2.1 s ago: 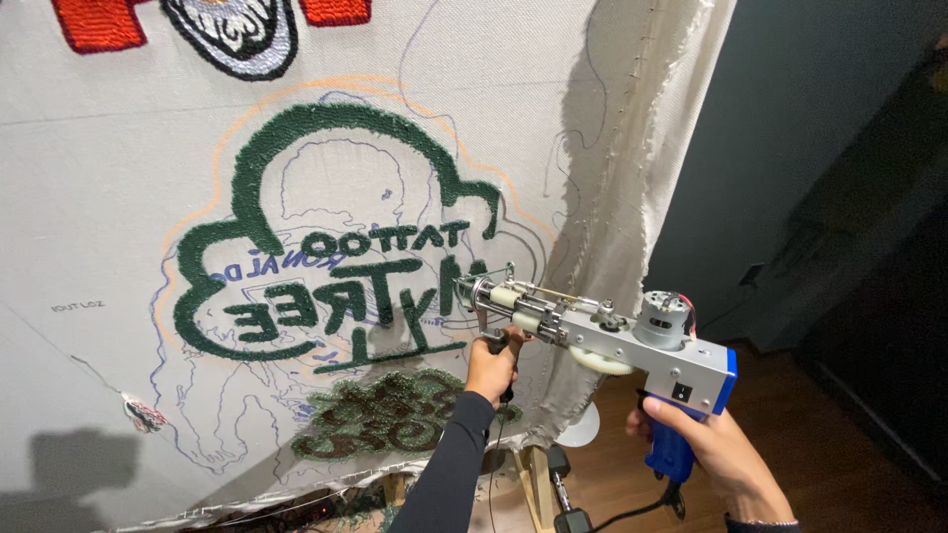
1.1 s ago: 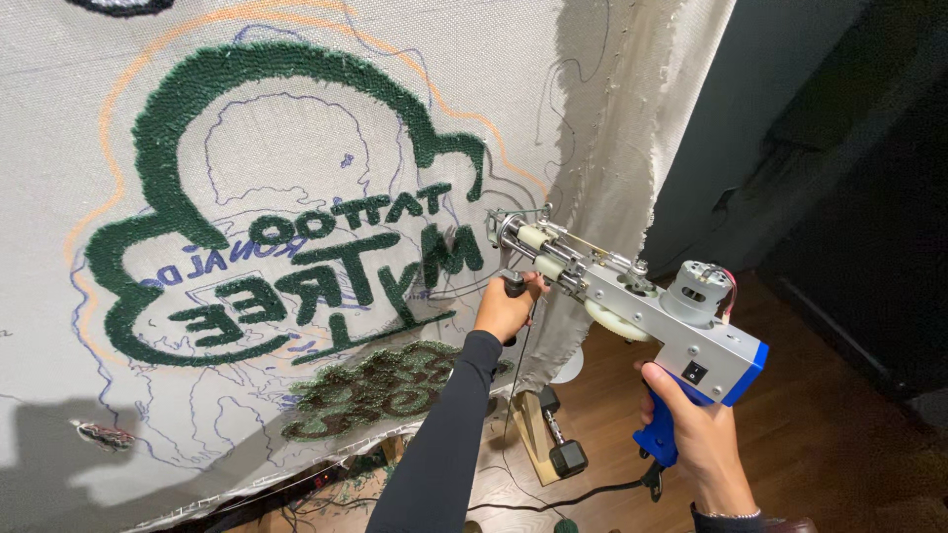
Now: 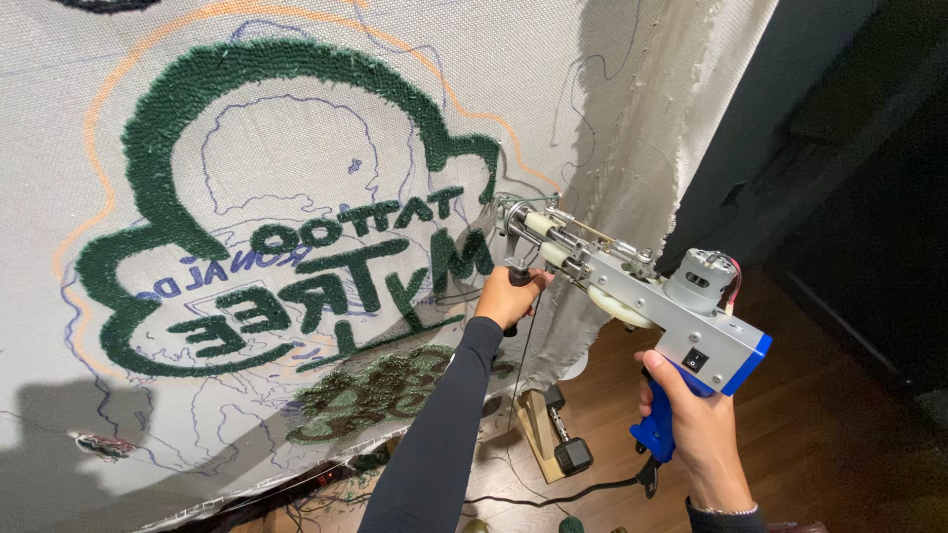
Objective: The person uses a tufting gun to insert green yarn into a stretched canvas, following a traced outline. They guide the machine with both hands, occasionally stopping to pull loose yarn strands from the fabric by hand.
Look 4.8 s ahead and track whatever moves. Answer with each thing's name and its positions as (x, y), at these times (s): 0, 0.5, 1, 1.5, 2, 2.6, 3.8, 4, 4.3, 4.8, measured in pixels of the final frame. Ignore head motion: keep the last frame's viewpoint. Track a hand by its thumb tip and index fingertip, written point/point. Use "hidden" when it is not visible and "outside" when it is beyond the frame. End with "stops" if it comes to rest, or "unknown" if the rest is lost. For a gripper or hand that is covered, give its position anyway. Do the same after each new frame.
silver and blue tufting gun: (647, 302) (616, 296) (591, 291) (596, 286) (600, 282) (609, 269) (626, 261) (633, 257) (634, 255) (673, 263)
left hand: (549, 278)/(543, 286) (533, 262)/(532, 257) (517, 245)/(514, 250) (518, 237)/(519, 238) (517, 235)/(518, 234) (520, 222)/(522, 222) (529, 209)/(531, 218) (533, 204)/(532, 214) (532, 203)/(533, 206) (556, 225)/(554, 218)
right hand: (648, 355)/(643, 358) (609, 350)/(618, 350) (575, 344)/(583, 351) (578, 338)/(584, 347) (583, 335)/(589, 349) (590, 325)/(594, 336) (608, 323)/(612, 336) (614, 321)/(618, 331) (616, 321)/(619, 334) (673, 342)/(654, 335)

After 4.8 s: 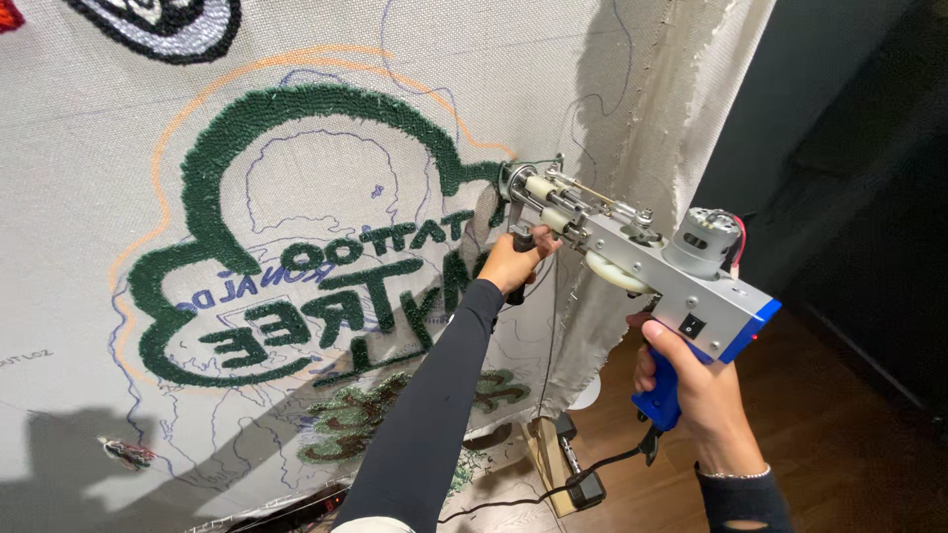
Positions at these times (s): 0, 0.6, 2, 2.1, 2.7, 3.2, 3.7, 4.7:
silver and blue tufting gun: (652, 269) (697, 291) (643, 294) (637, 291) (605, 286) (614, 282) (616, 274) (639, 268)
left hand: (554, 242)/(552, 238) (578, 265)/(578, 262) (550, 289)/(551, 294) (551, 287)/(547, 293) (532, 267)/(531, 263) (534, 255)/(534, 251) (535, 247)/(534, 248) (544, 236)/(544, 230)
right hand: (648, 327)/(634, 324) (705, 358)/(678, 347) (653, 346)/(633, 347) (644, 343)/(628, 344) (598, 333)/(599, 341) (605, 328)/(603, 339) (608, 322)/(606, 333) (630, 325)/(618, 326)

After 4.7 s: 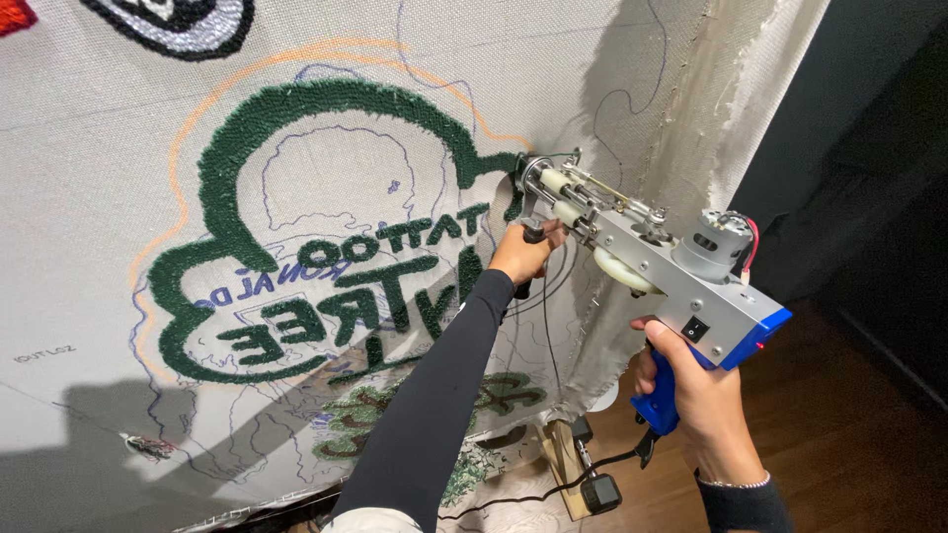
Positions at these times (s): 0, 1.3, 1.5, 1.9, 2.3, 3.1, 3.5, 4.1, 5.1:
silver and blue tufting gun: (662, 268) (669, 301) (669, 298) (665, 292) (634, 284) (637, 279) (640, 270) (658, 272) (680, 305)
left hand: (562, 232)/(562, 225) (573, 290)/(572, 293) (571, 290)/(572, 294) (571, 288)/(565, 292) (554, 263)/(556, 264) (553, 248)/(551, 249) (551, 241)/(552, 240) (559, 238)/(559, 235) (576, 284)/(577, 291)
right hand: (652, 329)/(638, 329) (680, 359)/(657, 355) (678, 356)/(656, 355) (673, 351)/(654, 349) (631, 337)/(626, 337) (629, 330)/(626, 341) (632, 324)/(628, 336) (651, 332)/(638, 337) (695, 367)/(667, 363)

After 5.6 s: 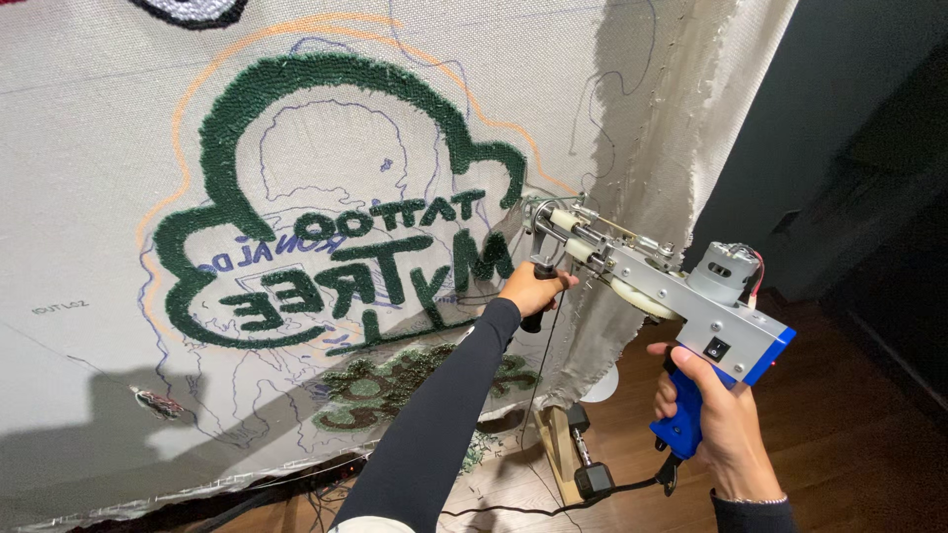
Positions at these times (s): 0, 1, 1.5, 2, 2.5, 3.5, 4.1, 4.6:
silver and blue tufting gun: (671, 295) (636, 282) (645, 275) (643, 270) (645, 264) (649, 266) (723, 288) (707, 307)
left hand: (574, 280)/(569, 285) (563, 257)/(559, 253) (562, 249)/(560, 244) (562, 240)/(561, 235) (563, 231)/(560, 228) (563, 231)/(564, 224) (598, 244)/(603, 252) (586, 275)/(593, 279)
right hand: (677, 350)/(653, 351) (629, 334)/(631, 345) (638, 328)/(639, 341) (634, 323)/(638, 333) (635, 317)/(638, 326) (639, 324)/(638, 319) (732, 357)/(700, 342) (712, 368)/(684, 360)

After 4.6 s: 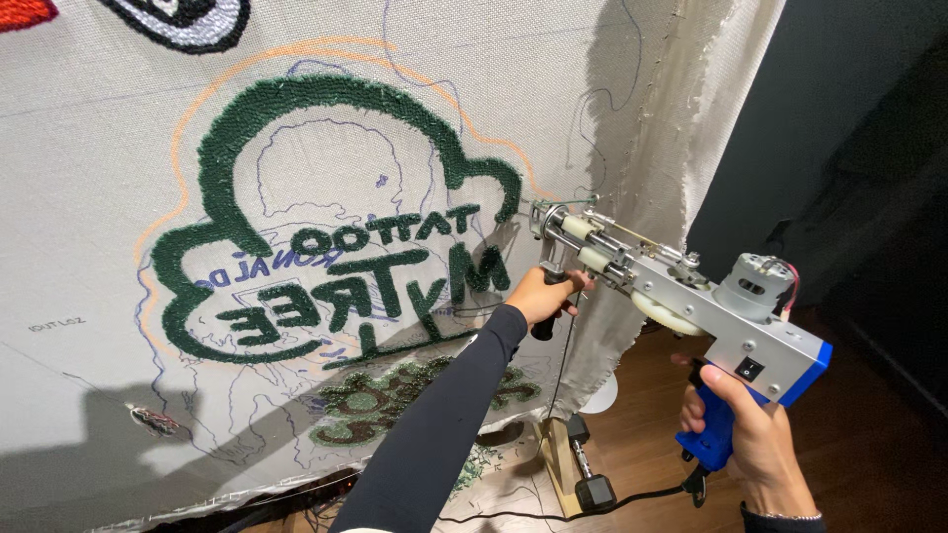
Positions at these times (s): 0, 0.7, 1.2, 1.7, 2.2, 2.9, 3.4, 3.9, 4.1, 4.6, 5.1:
silver and blue tufting gun: (701, 309) (677, 303) (654, 289) (638, 291) (643, 288) (643, 286) (639, 286) (635, 286) (645, 287) (719, 304) (742, 313)
left hand: (582, 280)/(589, 284) (566, 296)/(566, 302) (570, 272)/(566, 267) (563, 263)/(566, 260) (562, 258)/(564, 254) (560, 250)/(560, 247) (563, 248)/(562, 247) (561, 245)/(559, 245) (561, 249)/(560, 248) (596, 266)/(590, 269) (603, 266)/(600, 268)
right hand: (707, 369)/(680, 362) (684, 358)/(660, 356) (652, 341)/(639, 340) (635, 342)/(641, 350) (637, 337)/(632, 342) (635, 335)/(637, 346) (635, 341)/(638, 344) (633, 339)/(639, 345) (645, 345)/(650, 340) (724, 363)/(695, 354) (749, 381)/(704, 359)

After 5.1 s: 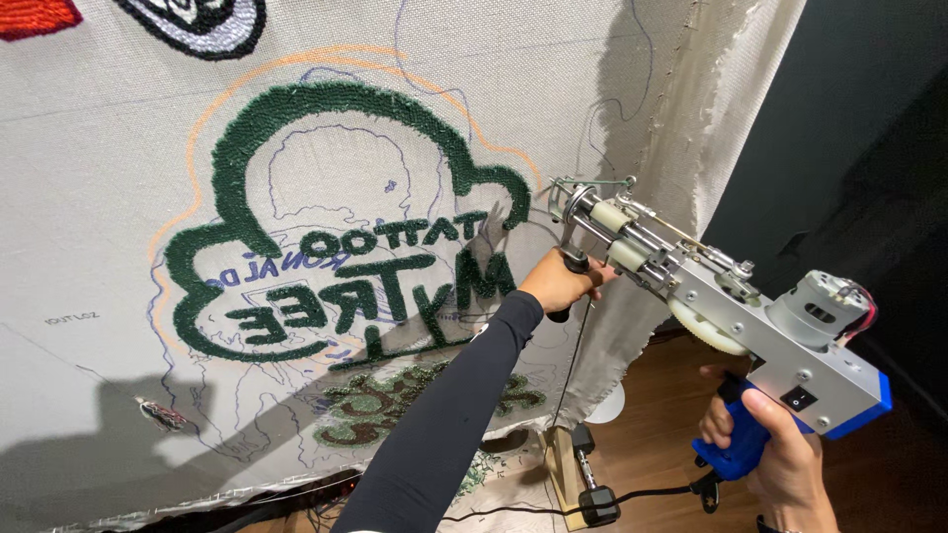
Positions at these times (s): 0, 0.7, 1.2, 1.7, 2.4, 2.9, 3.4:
silver and blue tufting gun: (748, 326) (688, 325) (681, 320) (657, 305) (636, 307) (645, 304) (694, 325)
left hand: (609, 274)/(606, 276) (574, 311)/(569, 320) (564, 315)/(561, 322) (575, 290)/(564, 295) (558, 270)/(556, 267) (558, 268)/(561, 262) (586, 283)/(590, 281)
right hand: (752, 395)/(708, 371) (698, 384)/(669, 377) (690, 375)/(663, 371) (654, 358)/(641, 356) (625, 354)/(618, 365) (635, 356)/(624, 359) (698, 386)/(669, 375)

